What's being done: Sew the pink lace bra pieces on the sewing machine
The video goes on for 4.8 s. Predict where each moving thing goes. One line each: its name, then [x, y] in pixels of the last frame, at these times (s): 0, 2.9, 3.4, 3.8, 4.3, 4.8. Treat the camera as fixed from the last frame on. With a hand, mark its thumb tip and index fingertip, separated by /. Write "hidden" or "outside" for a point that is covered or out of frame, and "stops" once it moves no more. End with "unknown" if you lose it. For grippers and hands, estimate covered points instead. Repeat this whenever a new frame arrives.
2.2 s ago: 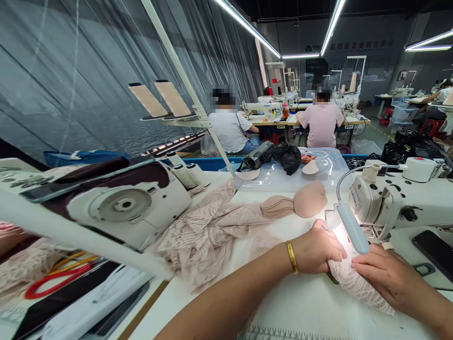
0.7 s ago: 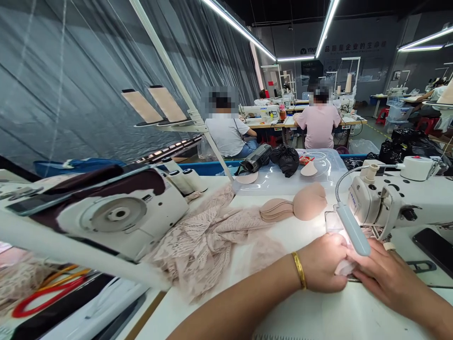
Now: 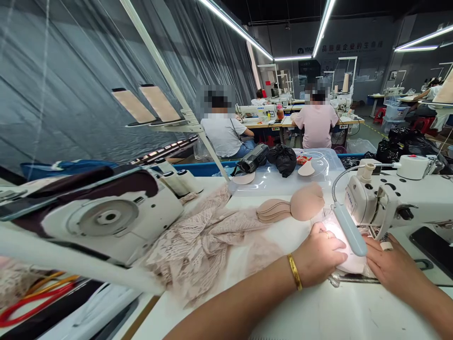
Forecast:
pink lace-covered bra cup: [348, 251] [336, 225] [331, 221] stops
pink bra cup with sheer lace: [264, 255] hidden [259, 288] [283, 293] [319, 302] [316, 307]
left hand: [331, 258]/[337, 262] [335, 243]/[332, 245] [253, 266]/[257, 253] [275, 280]/[288, 281] [299, 280]/[295, 256] [299, 274]/[301, 278]
right hand: [371, 253]/[351, 246] [368, 267]/[356, 270] unknown

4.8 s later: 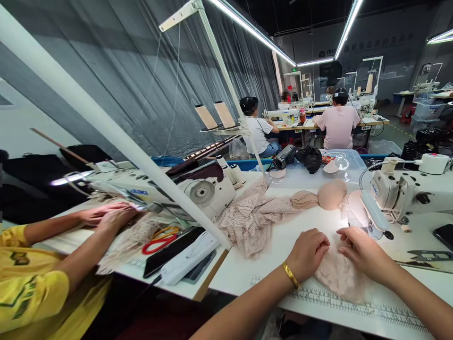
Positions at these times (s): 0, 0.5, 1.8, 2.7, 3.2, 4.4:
pink bra cup with sheer lace: [340, 269] [339, 264] [343, 267] [349, 243] [340, 238] [347, 237]
left hand: [325, 247]/[327, 249] [331, 248]/[326, 249] [327, 258]/[339, 262] [347, 263]/[339, 249] [317, 216]/[320, 212] [355, 250]/[348, 251]
right hand: [342, 246]/[340, 240] [351, 245]/[350, 249] [356, 228]/[349, 234] [368, 251]/[349, 244] [368, 253]/[362, 259] [381, 254]/[365, 252]

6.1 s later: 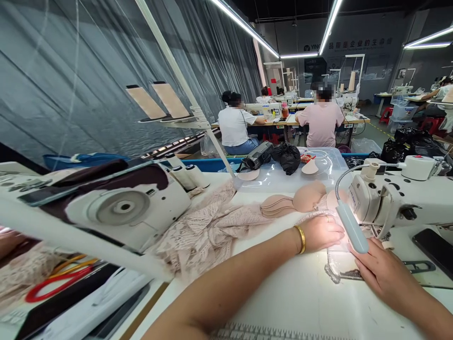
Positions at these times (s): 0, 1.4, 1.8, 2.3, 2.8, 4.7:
pink bra cup with sheer lace: [338, 236] [326, 303] [332, 298] [336, 298] [336, 294] [373, 298]
left hand: [341, 243]/[340, 240] [317, 283]/[320, 273] [310, 276]/[320, 274] [326, 281]/[326, 265] [332, 272]/[338, 266] [353, 296]/[357, 300]
right hand: [360, 259]/[356, 269] [348, 330]/[343, 291] [352, 301]/[355, 267] [355, 299]/[356, 261] [354, 296]/[354, 260] unknown

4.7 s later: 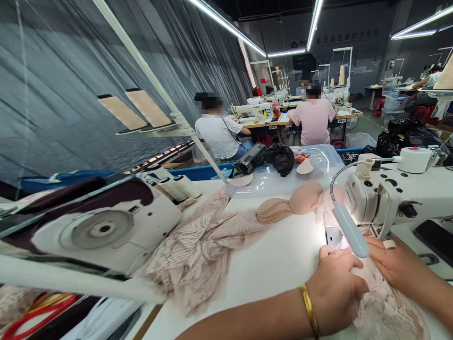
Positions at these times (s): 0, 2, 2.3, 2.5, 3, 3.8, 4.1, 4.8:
pink bra cup with sheer lace: [379, 297] [355, 265] [344, 241] [347, 246] [348, 258] [345, 242] stops
left hand: [358, 298]/[363, 301] [328, 259]/[346, 258] [341, 263]/[339, 249] [351, 300]/[344, 258] [336, 274]/[345, 270] [331, 255]/[345, 254] [334, 255]/[347, 252] [337, 256]/[349, 254]

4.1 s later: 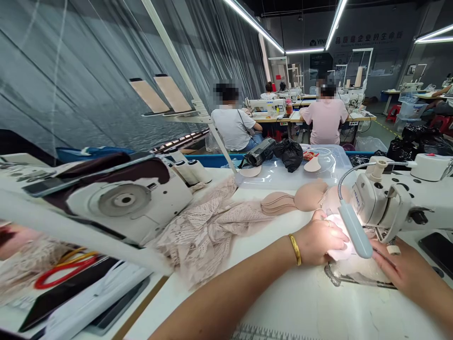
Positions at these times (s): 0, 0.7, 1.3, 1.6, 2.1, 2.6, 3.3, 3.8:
pink bra cup with sheer lace: [345, 244] [345, 244] [346, 242] [345, 244] [341, 230] [326, 221] [305, 207] [313, 238]
left hand: [334, 254]/[347, 254] [337, 256]/[348, 256] [336, 255]/[343, 254] [345, 270]/[340, 265] [345, 261]/[339, 260] unknown
right hand: [374, 254]/[363, 245] [376, 250]/[372, 248] [376, 256]/[368, 249] [370, 272]/[361, 273] [369, 263]/[360, 263] [367, 258]/[360, 252] [373, 245]/[370, 251] [364, 255]/[361, 263]

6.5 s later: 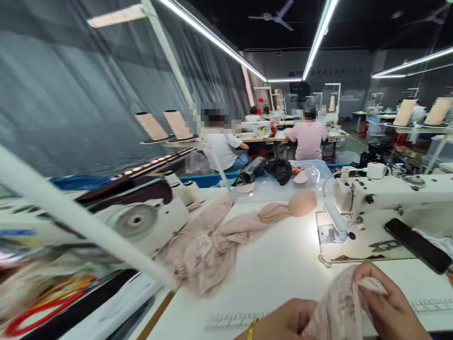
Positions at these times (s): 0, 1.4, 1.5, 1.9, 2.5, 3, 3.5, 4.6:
pink lace fabric piece: [345, 307] [312, 263] [312, 263] [322, 262] [307, 291] [302, 287] [304, 280] [320, 281]
black thread snips: [384, 246] [370, 262] [381, 251] stops
beige foam bra cup: [303, 202] [303, 202] [303, 202] [303, 202] [303, 202] [303, 202] [304, 202] [310, 292]
left hand: outside/[336, 339] [256, 244]/[259, 220] [261, 240]/[269, 222] [313, 246]/[317, 249] [297, 282]/[303, 276] [316, 258]/[311, 252] [304, 206]/[301, 202] [334, 294]/[329, 252]
right hand: [359, 283]/[350, 289] [373, 271]/[370, 261] [380, 269]/[376, 251] [356, 279]/[349, 263] [323, 272]/[330, 273] [327, 262]/[329, 272] [325, 252]/[328, 265] [327, 262]/[327, 267]

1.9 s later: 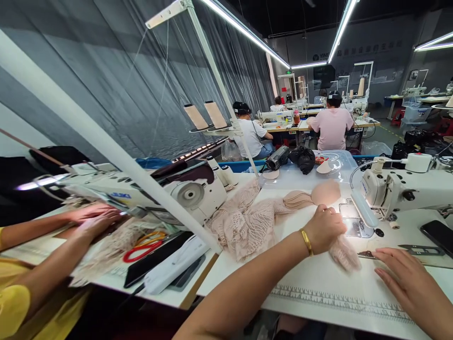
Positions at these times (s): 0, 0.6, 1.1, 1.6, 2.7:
pink lace fabric piece: [343, 250] [328, 274] [322, 269] [324, 263] [342, 267]
beige foam bra cup: [326, 193] [326, 193] [326, 193] [326, 191] [334, 276]
left hand: [333, 234]/[337, 237] [319, 264]/[324, 260] [336, 245]/[331, 239] [324, 195]/[321, 190] [355, 281]/[351, 241]
right hand: [378, 272]/[371, 255] [343, 259]/[350, 261] [348, 251]/[350, 260] [346, 241]/[349, 253] [349, 251]/[348, 255]

